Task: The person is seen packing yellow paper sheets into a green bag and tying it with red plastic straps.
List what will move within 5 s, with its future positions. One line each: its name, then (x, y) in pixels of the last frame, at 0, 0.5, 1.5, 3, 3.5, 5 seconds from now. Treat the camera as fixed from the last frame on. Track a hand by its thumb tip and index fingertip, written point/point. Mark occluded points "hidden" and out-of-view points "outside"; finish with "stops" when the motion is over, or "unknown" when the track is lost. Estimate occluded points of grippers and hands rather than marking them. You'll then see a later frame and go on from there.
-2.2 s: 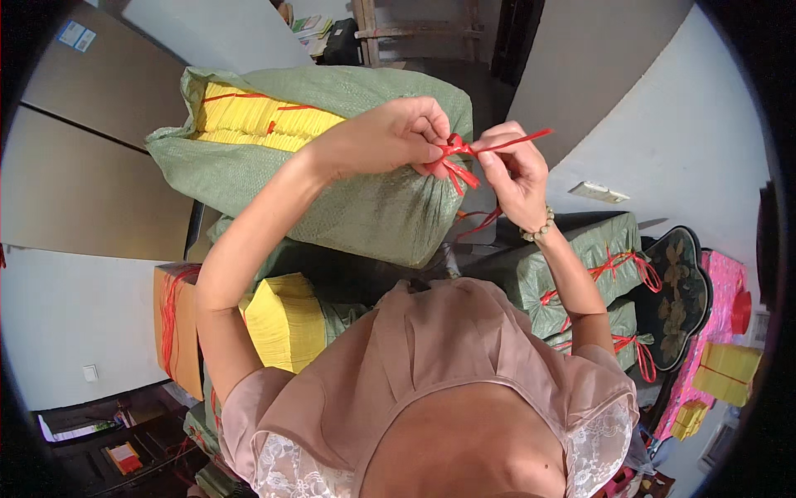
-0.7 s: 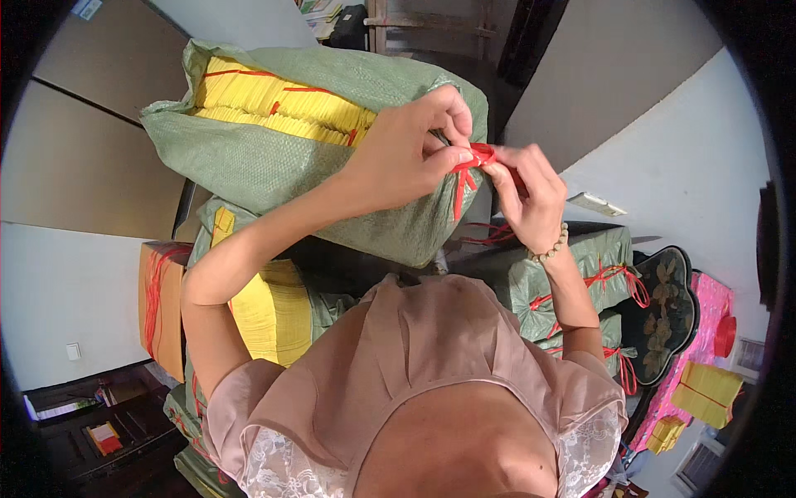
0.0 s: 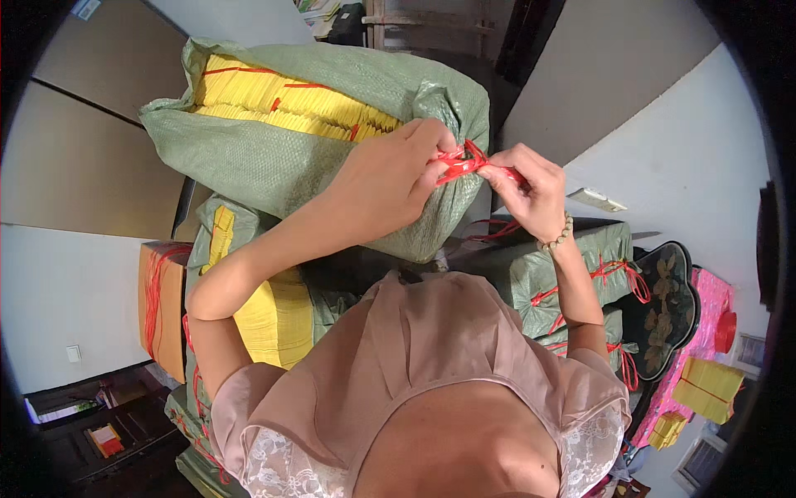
red plastic straps: (468, 162) (461, 142) (471, 141) (462, 133) (463, 150) (473, 151)
left hand: (447, 170)/(445, 152) (466, 153)/(462, 137) (451, 141)/(457, 128) (455, 139)/(449, 123) (460, 129)/(450, 101) (436, 153)/(459, 141)
right hand: (485, 170)/(494, 166) (473, 154)/(485, 130) (485, 147)/(486, 146) (462, 142)/(468, 124) (462, 141)/(475, 129) (489, 164)/(496, 159)

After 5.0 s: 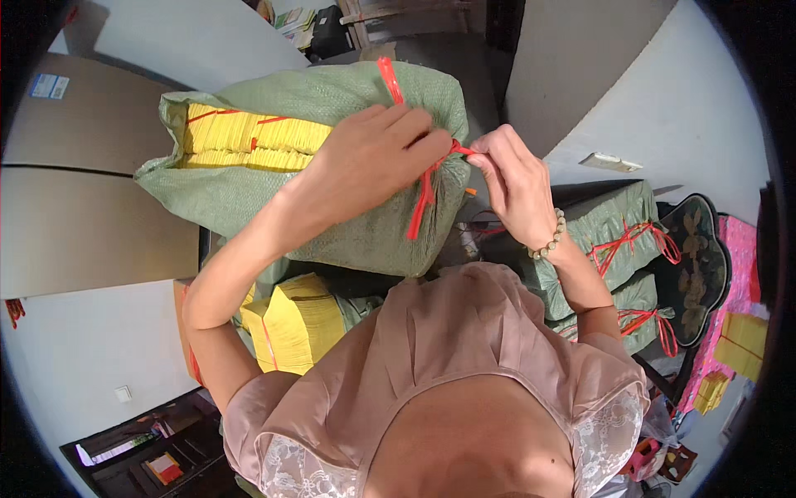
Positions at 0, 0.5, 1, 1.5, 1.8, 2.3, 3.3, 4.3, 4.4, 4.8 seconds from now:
green woven bag filled with yellow paper: (298, 174) (302, 145) (308, 143) (310, 200) (299, 149) (307, 164) (291, 167) (307, 171) stops
red plastic straps: (453, 149) (437, 161) (440, 159) (420, 166) (410, 160) (437, 161) (449, 146) (463, 168) (449, 181) (456, 120)
left hand: (413, 162)/(432, 145) (408, 168)/(424, 155) (423, 153)/(431, 145) (408, 146)/(414, 157) (416, 174)/(433, 152) (385, 186)/(405, 169) (415, 143)/(407, 136) (451, 116)/(438, 112) (455, 118)/(443, 112) (404, 128)/(442, 84)
right hand: (475, 158)/(481, 151) (490, 169)/(499, 166) (475, 168)/(471, 144) (470, 173)/(443, 167) (463, 172)/(447, 163) (466, 160)/(476, 150) (479, 144)/(490, 126) (460, 187)/(461, 179) (443, 197)/(439, 189) (448, 130)/(433, 124)

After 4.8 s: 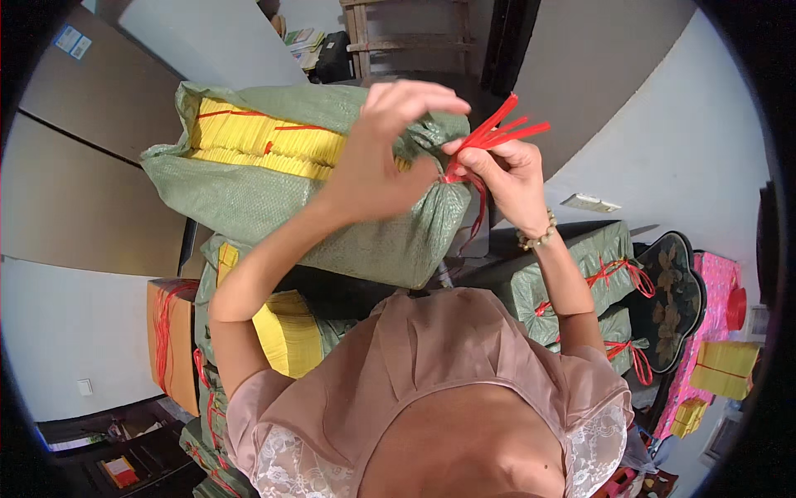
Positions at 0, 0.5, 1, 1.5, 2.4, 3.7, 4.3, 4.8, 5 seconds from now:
green woven bag filled with yellow paper: (313, 183) (321, 184) (328, 184) (330, 182) (339, 198) (325, 189) (287, 195) stops
red plastic straps: (466, 149) (442, 173) (454, 160) (452, 159) (483, 191) (425, 100) (336, 143) (314, 174) (287, 146)
left hand: (422, 150)/(462, 116) (444, 141)/(462, 160) (451, 173)/(456, 212) (409, 158)/(428, 193) (439, 176)/(455, 214) (324, 117)/(315, 103) (277, 110)/(303, 121) (262, 161)/(294, 169) (280, 162)/(294, 149)
right hand: (458, 157)/(446, 151) (482, 166)/(479, 155) (457, 93)/(478, 123) (455, 91)/(479, 114) (421, 40)/(431, 69) outside (278, 53)/(289, 41) (366, 176)/(366, 177) (322, 161)/(339, 171)

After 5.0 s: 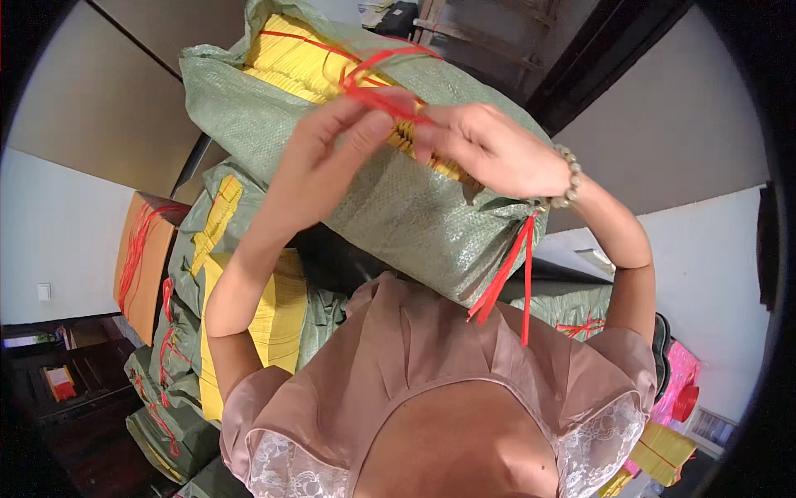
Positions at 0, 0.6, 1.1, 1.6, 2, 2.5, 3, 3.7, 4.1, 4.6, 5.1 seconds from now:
green woven bag filled with yellow paper: (379, 181) (368, 184) (359, 169) (354, 171) (345, 212) (345, 212) (345, 212) (345, 212) (345, 212) (344, 175) (343, 168)
red plastic straps: (392, 108) (402, 128) (435, 111) (369, 130) (263, 98) (234, 168) (248, 210) (272, 290) (363, 244) (364, 215) (361, 188)
left hand: (388, 126)/(398, 116) (390, 168)/(381, 145) (389, 194)/(376, 162) (386, 194)/(377, 173) (189, 142)/(301, 79) (79, 245)/(74, 237) (189, 172)/(168, 218) (352, 223)/(357, 195) (340, 259)/(342, 256) (343, 221)/(333, 221) (351, 188)/(325, 176)
right hand: (427, 144)/(430, 158) (395, 191)/(417, 168) (405, 142)/(425, 152) (391, 175)/(396, 169) (273, 147)/(297, 137) (276, 161)/(316, 188) (289, 192)/(309, 191) (317, 200)/(318, 196) (398, 182)/(404, 140) (391, 190)/(408, 166) (382, 184)/(395, 177)

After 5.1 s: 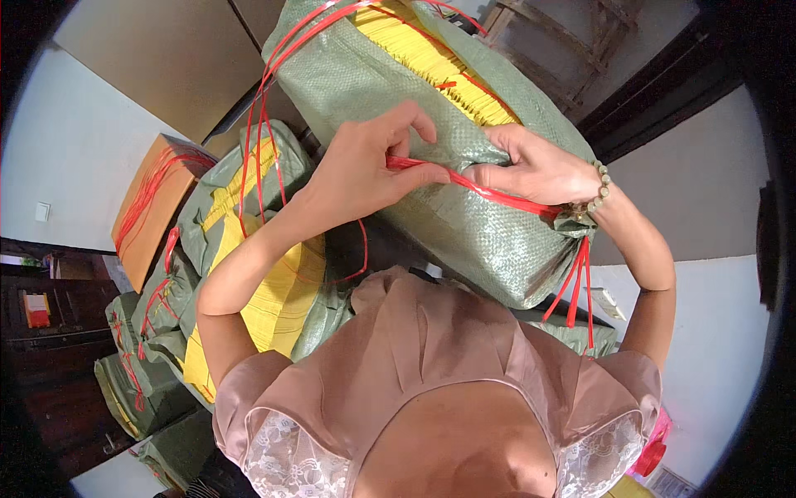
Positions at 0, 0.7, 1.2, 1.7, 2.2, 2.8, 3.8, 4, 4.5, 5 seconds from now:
green woven bag filled with yellow paper: (442, 149) (433, 138) (428, 136) (422, 130) (430, 118) (444, 128) (454, 132) (456, 129) (464, 130) (450, 123)
red plastic straps: (448, 174) (465, 203) (465, 209) (463, 210) (464, 194) (456, 164) (437, 171) (435, 174) (426, 182) (338, 172)
left hand: (437, 171)/(416, 153) (428, 206)/(452, 195) (420, 201)/(452, 199) (430, 204)/(449, 196) (444, 189)/(442, 181) (460, 153)/(465, 134) (454, 185)/(454, 165) (452, 185)/(453, 167) (446, 195)/(460, 177) (446, 210)/(464, 194)
right hand: (468, 177)/(474, 174) (460, 167)/(491, 185) (470, 187)/(496, 195) (473, 176)/(469, 201) (477, 199)/(462, 193) (478, 203)/(482, 175) (489, 198)/(499, 176) (488, 202)/(497, 179) (487, 205)/(494, 185) (494, 179)/(484, 181)

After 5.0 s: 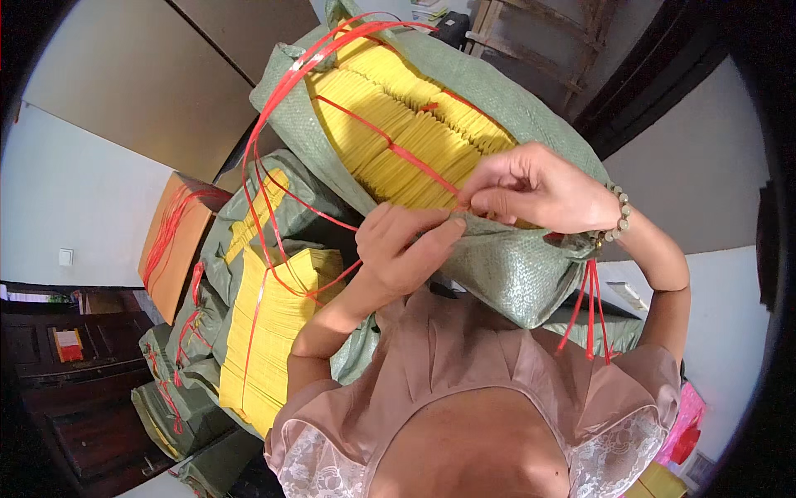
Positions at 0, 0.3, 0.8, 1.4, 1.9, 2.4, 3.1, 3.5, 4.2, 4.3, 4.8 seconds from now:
red plastic straps: (330, 218) (335, 204) (336, 210) (461, 221) (461, 220) (453, 221) (337, 211) (338, 212) (460, 219) (461, 220) (463, 212)
left hand: (442, 238)/(453, 225) (448, 228)/(454, 202) (440, 242)/(446, 223) (447, 232)/(446, 231) (440, 237)/(449, 216) (444, 247)/(452, 238) (439, 266)/(449, 250) (440, 264)/(450, 248) (437, 245)/(463, 231) stops
right hand: (482, 205)/(474, 207) (484, 220)/(479, 222) (490, 247)/(492, 230) (490, 215)/(479, 204) (478, 223)/(472, 221) (463, 214)/(470, 225) (474, 230)/(478, 219) (476, 225)/(483, 217) (468, 222)/(477, 228) (465, 228)/(479, 232) (476, 216)/(489, 226)

